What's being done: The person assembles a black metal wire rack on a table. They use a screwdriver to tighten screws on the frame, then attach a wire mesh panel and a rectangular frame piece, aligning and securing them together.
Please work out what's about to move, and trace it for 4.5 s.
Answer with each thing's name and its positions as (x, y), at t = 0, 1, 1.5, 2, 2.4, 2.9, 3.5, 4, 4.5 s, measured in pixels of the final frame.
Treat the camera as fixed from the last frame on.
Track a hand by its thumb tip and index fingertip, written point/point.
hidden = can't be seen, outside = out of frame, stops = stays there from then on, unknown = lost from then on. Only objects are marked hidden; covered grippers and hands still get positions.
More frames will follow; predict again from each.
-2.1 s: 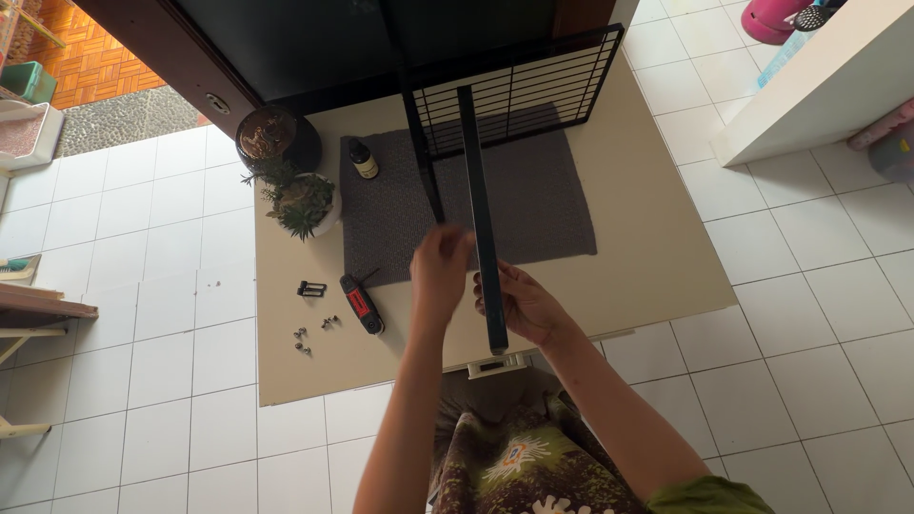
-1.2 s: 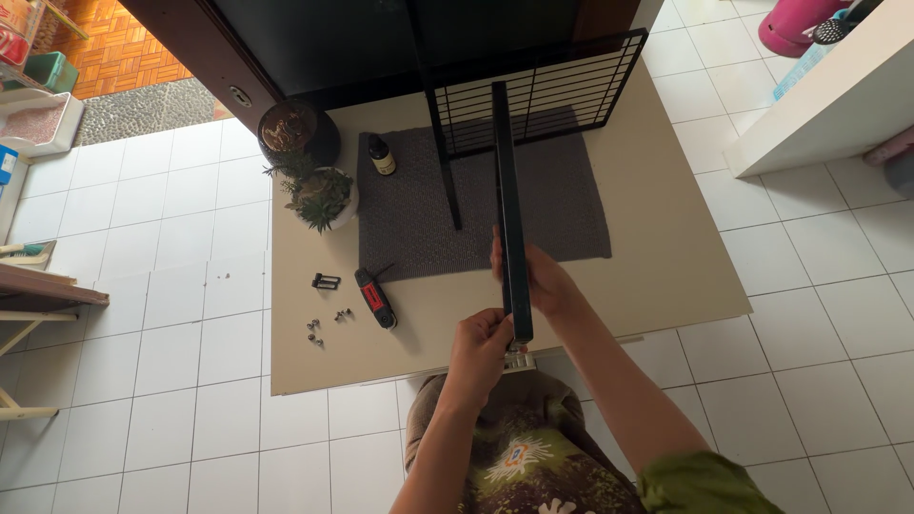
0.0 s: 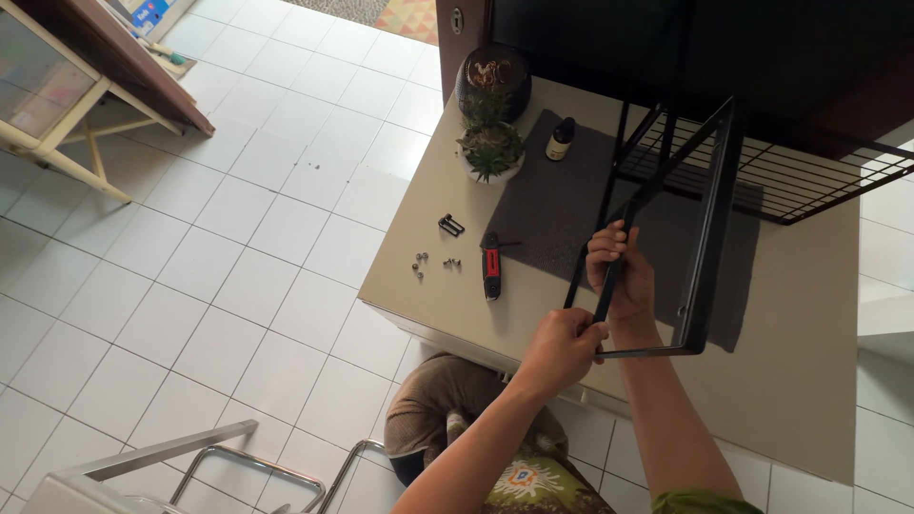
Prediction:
black metal side frame: (668, 243) (652, 228) (631, 225) (619, 223) (599, 210) (595, 221) (594, 221) (601, 224) (593, 218)
small black plastic clip: (454, 223) (454, 223) (454, 223) (454, 223) (453, 208) (485, 211) (633, 239) (621, 207) (611, 205)
left hand: (604, 323)/(602, 338) (595, 313)/(595, 326) (580, 306)/(578, 326) (574, 299)/(576, 310) (564, 286)/(568, 297) (561, 292)/(565, 303) (589, 310)/(585, 328) (592, 309)/(587, 331) (586, 307)/(579, 327)
right hand: (637, 230)/(624, 227) (624, 223)/(610, 220) (602, 225)/(574, 222) (487, 225)/(483, 218) (453, 212)/(442, 199) (487, 215)/(494, 207) (636, 238)/(639, 232) (612, 208)/(612, 201) (611, 215)/(601, 203)

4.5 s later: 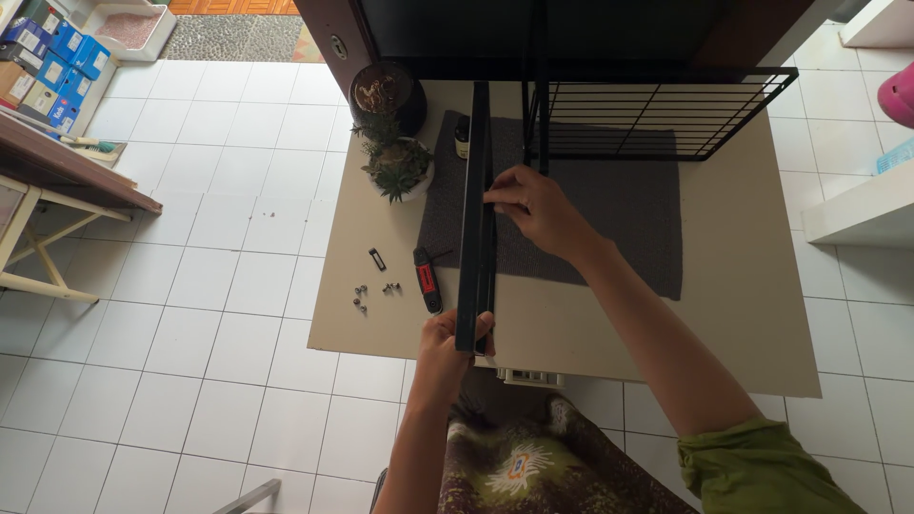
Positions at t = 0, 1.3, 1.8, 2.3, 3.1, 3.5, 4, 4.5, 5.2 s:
black metal side frame: (476, 221) (472, 230) (477, 234) (478, 236) (493, 233) (493, 228) (506, 236) (512, 216) (496, 206)
right hand: (495, 211)/(483, 202) (493, 220)/(477, 213) (497, 221)/(494, 198) (500, 221)/(495, 203) (483, 236)/(489, 209) (481, 240)/(480, 220) (533, 276)/(526, 284) (407, 356)/(398, 346) (353, 252)/(356, 233)

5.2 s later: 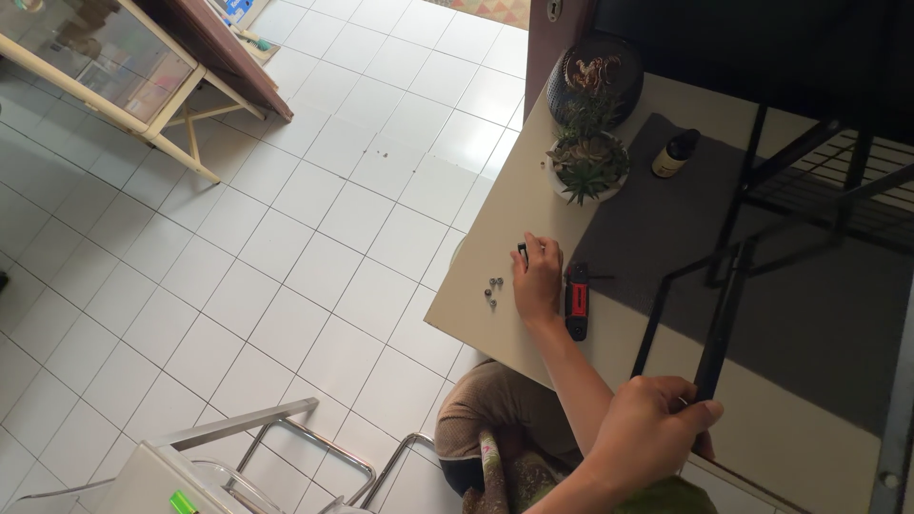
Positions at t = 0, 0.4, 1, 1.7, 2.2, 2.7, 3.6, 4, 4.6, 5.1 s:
black metal side frame: (771, 293) (796, 308) (764, 321) (761, 323) (739, 319) (750, 310) stops
small black plastic clip: (523, 256) (515, 266) hidden hidden hidden (719, 434) (709, 442) (697, 430) (679, 431) (661, 413)
left hand: (716, 406)/(707, 424) (708, 400)/(703, 413) (708, 430)/(707, 436) (723, 438)/(704, 456) (711, 405)/(687, 408) (719, 404)/(698, 402) (721, 400)/(700, 405) (719, 400)/(695, 405) (720, 400)/(696, 398) (729, 407)/(705, 411)
right hand: (515, 255)/(525, 235) (516, 260)/(521, 249) (647, 499)/(640, 495) (738, 362)/(735, 401) (725, 361)/(717, 396) (765, 452)/(735, 418) (747, 485)/(760, 474) (740, 482)/(740, 464) (717, 470)/(719, 450) (706, 442)/(696, 428)

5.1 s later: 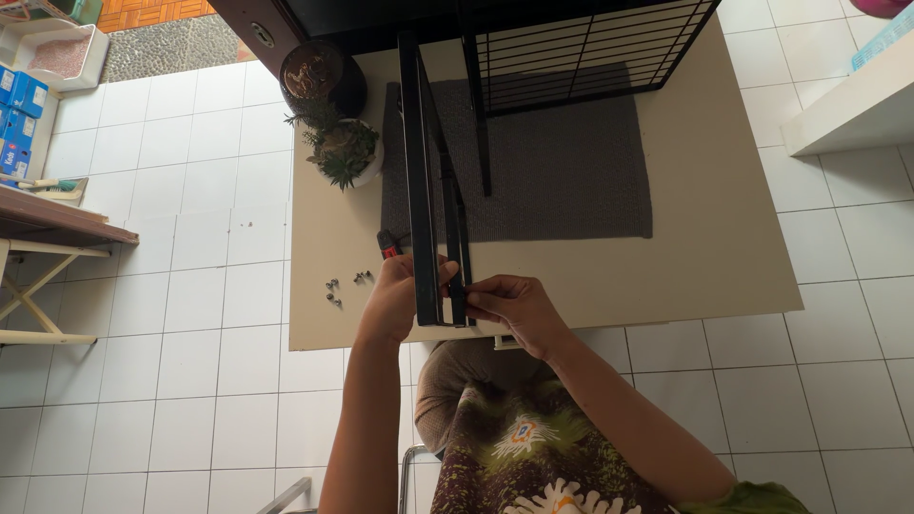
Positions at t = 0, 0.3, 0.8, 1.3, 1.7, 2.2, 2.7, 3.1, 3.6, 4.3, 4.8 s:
black metal side frame: (434, 186) (434, 188) (456, 191) (429, 189) (433, 193) (449, 194) (463, 198) (473, 195) (545, 234) (609, 161) (650, 141)
black wire shelf with attached side frame: (574, 60) (574, 60) (574, 60) (574, 60) (574, 60) (574, 60) (574, 60) (574, 60) (574, 60) (553, 49) (562, 48)
left hand: (453, 262)/(451, 275) (452, 265)/(451, 276) (457, 263)/(463, 262) (455, 257)/(457, 268) (454, 259)/(459, 271) (457, 263)/(467, 267) (452, 261)/(468, 272) (422, 265)/(455, 279) (402, 253)/(429, 266) outside outside/(470, 14)
right hand: (476, 296)/(467, 291) (473, 296)/(467, 288) (469, 296)/(455, 282) (467, 294)/(459, 281) (474, 279)/(461, 268) (432, 207)/(439, 240) (436, 208)/(440, 223) (441, 212)/(443, 226) (504, 243)/(491, 258) (570, 164)/(555, 184) (608, 138)/(592, 161)

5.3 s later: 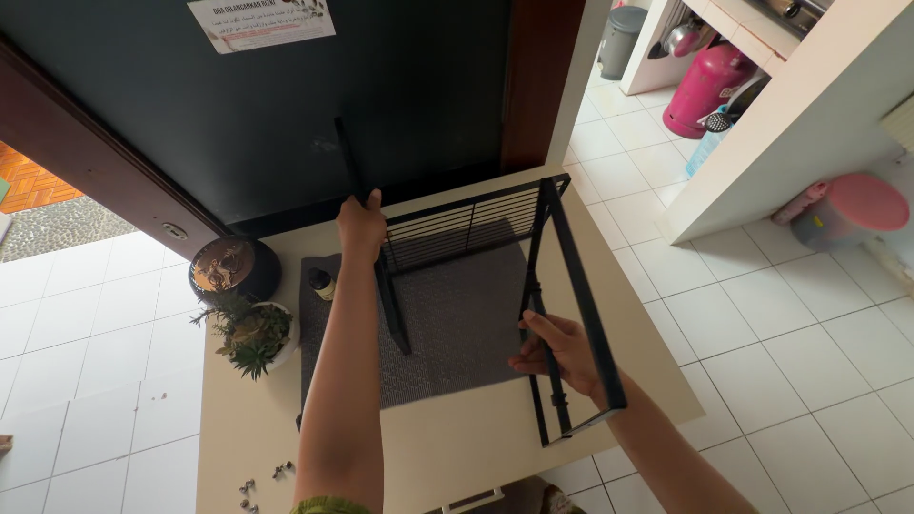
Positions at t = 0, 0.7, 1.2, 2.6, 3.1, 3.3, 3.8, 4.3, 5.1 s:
black metal side frame: (563, 314) (623, 309) (660, 306) (677, 312) (681, 318) (683, 319) (679, 317) (675, 310) (659, 287)
black wire shelf with attached side frame: (450, 231) (447, 272) (452, 319) (476, 380) (480, 380) (482, 382) (479, 384) (477, 383) (483, 375)
left hand: (377, 193)/(362, 204) (342, 279)/(349, 284) (340, 370)/(347, 357) (376, 454)/(381, 457) (380, 457)/(384, 456) (384, 461)/(385, 457) (418, 487)/(384, 436) (412, 484)/(386, 441) (423, 482)/(393, 440)
right hand: (530, 314)/(521, 328) (586, 313)/(572, 326) (613, 311)/(596, 322) (617, 306)/(596, 317) (614, 311)/(592, 322) (615, 313)/(593, 323) (613, 312)/(594, 323) (608, 305)/(587, 318) (605, 297)/(585, 313)

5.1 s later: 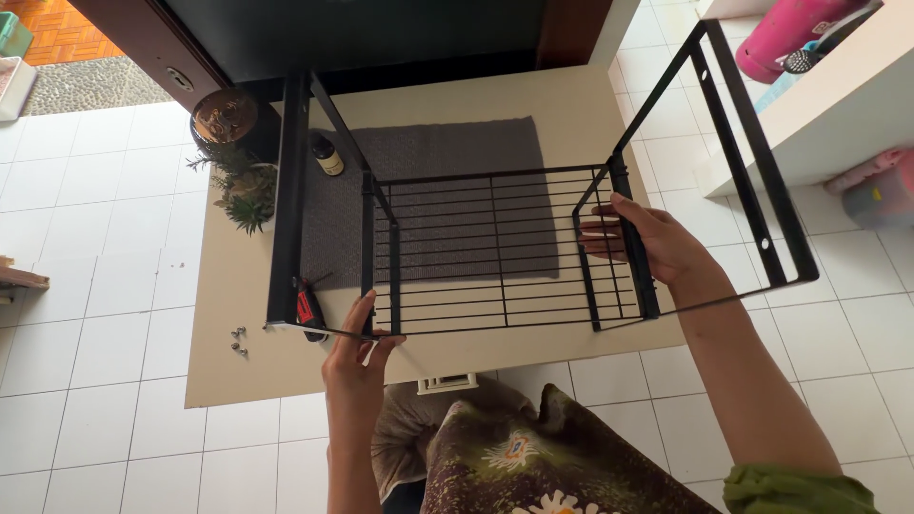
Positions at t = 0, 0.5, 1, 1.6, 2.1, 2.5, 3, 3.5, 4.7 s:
black metal side frame: (678, 193) (684, 193) (683, 189) (697, 191) (696, 184) (695, 190) (691, 185) (665, 195) (681, 194)
left hand: (396, 337)/(373, 294) (412, 340)/(356, 303) (430, 361)/(354, 349) (608, 316)/(615, 312) (614, 307)/(624, 307) (617, 308)/(623, 312) (579, 367)/(574, 350) (264, 354)/(248, 347) (388, 378)/(382, 362)

